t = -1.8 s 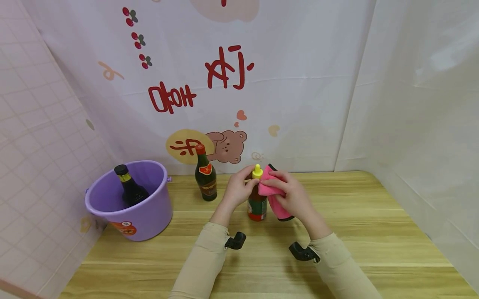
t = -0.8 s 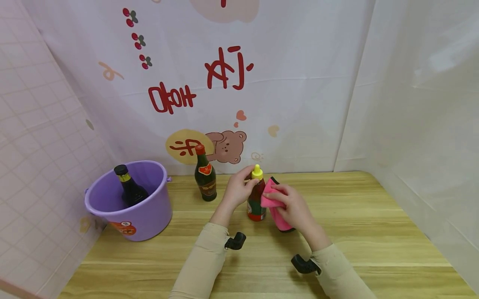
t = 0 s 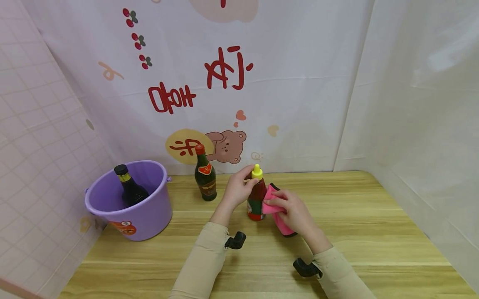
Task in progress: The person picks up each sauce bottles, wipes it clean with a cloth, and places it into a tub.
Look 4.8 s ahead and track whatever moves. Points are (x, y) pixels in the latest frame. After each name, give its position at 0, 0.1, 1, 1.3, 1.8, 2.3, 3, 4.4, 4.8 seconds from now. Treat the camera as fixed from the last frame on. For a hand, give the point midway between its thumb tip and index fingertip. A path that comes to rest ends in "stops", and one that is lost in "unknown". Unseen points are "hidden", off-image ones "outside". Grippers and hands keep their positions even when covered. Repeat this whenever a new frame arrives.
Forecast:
pink cloth with black trim: (278, 210) (278, 211) (278, 221) (278, 221) (283, 219) (293, 208) (285, 196) (276, 198) (278, 204)
right hand: (272, 208) (271, 209) (270, 219) (271, 220) (277, 216) (289, 202) (283, 189) (272, 194) (274, 200)

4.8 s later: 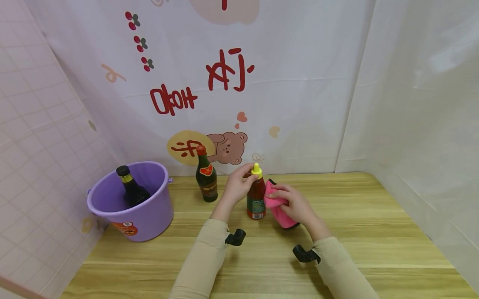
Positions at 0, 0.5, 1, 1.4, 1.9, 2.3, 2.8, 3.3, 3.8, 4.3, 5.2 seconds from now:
pink cloth with black trim: (278, 205) (279, 215) (279, 218) (280, 218) (283, 200) (277, 188) (274, 190) (276, 199) (278, 206) (279, 213) (280, 218)
right hand: (275, 201) (275, 211) (274, 216) (275, 216) (279, 195) (273, 182) (269, 186) (271, 195) (275, 202) (275, 210) (276, 215)

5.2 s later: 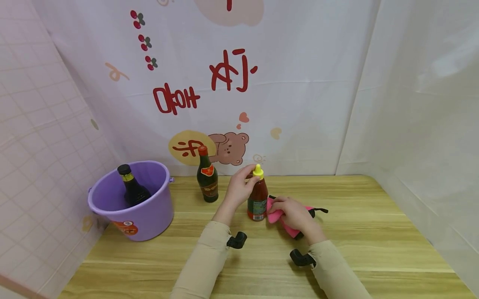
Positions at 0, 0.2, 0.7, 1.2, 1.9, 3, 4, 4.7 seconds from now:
red sauce bottle with yellow cap: (257, 198) (258, 197) (258, 197) (258, 197) (252, 193) (185, 157) (140, 153) (150, 168)
pink cloth with black trim: (281, 218) (286, 212) (301, 205) (312, 203) stops
left hand: (260, 171) (260, 171) (262, 174) (263, 174) (252, 173) (167, 134) (122, 128) (141, 144)
right hand: (278, 215) (283, 209) (299, 199) (311, 197) stops

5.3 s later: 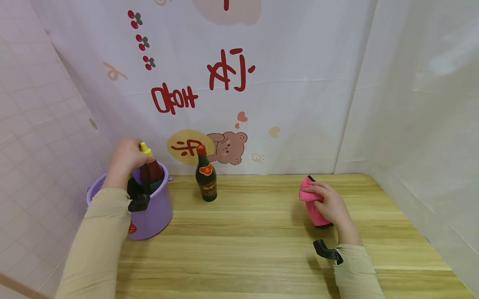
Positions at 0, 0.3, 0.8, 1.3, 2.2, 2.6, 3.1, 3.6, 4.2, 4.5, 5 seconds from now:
left hand: (148, 156) (149, 164) (149, 172) (152, 172) (153, 153) (158, 145) (183, 152) (202, 155) (202, 150) stops

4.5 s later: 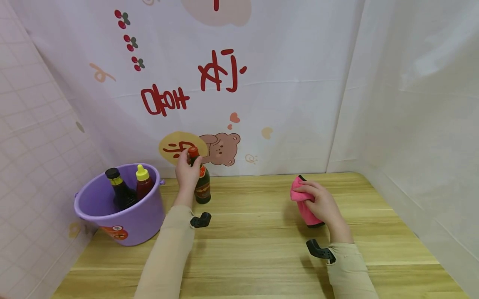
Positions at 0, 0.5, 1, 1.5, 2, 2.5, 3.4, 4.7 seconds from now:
green bottle with red cap: (202, 180) (202, 181) (218, 184) (239, 192) (250, 196) stops
pink cloth with black trim: (305, 202) (304, 201) (303, 202) (303, 202) (302, 202) (301, 202) (291, 199) (270, 192)
left hand: (195, 152) (197, 153) (216, 156) (240, 164) (253, 168) stops
right hand: (302, 196) (301, 196) (301, 196) (301, 196) (300, 196) (299, 197) (288, 193) (265, 188)

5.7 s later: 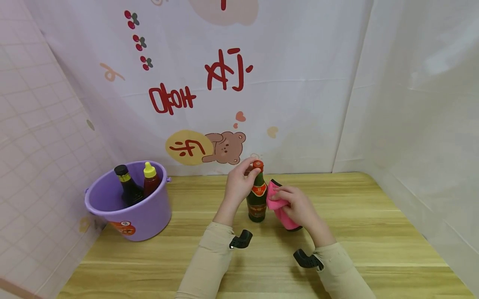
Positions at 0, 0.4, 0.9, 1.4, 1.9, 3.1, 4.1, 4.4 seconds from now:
pink cloth with black trim: (281, 205) (280, 208) (280, 216) (280, 222) (281, 221) (275, 185) (278, 199) (279, 202)
right hand: (277, 203) (278, 207) (276, 214) (272, 220) (276, 220) (271, 178) (272, 194) (275, 198)

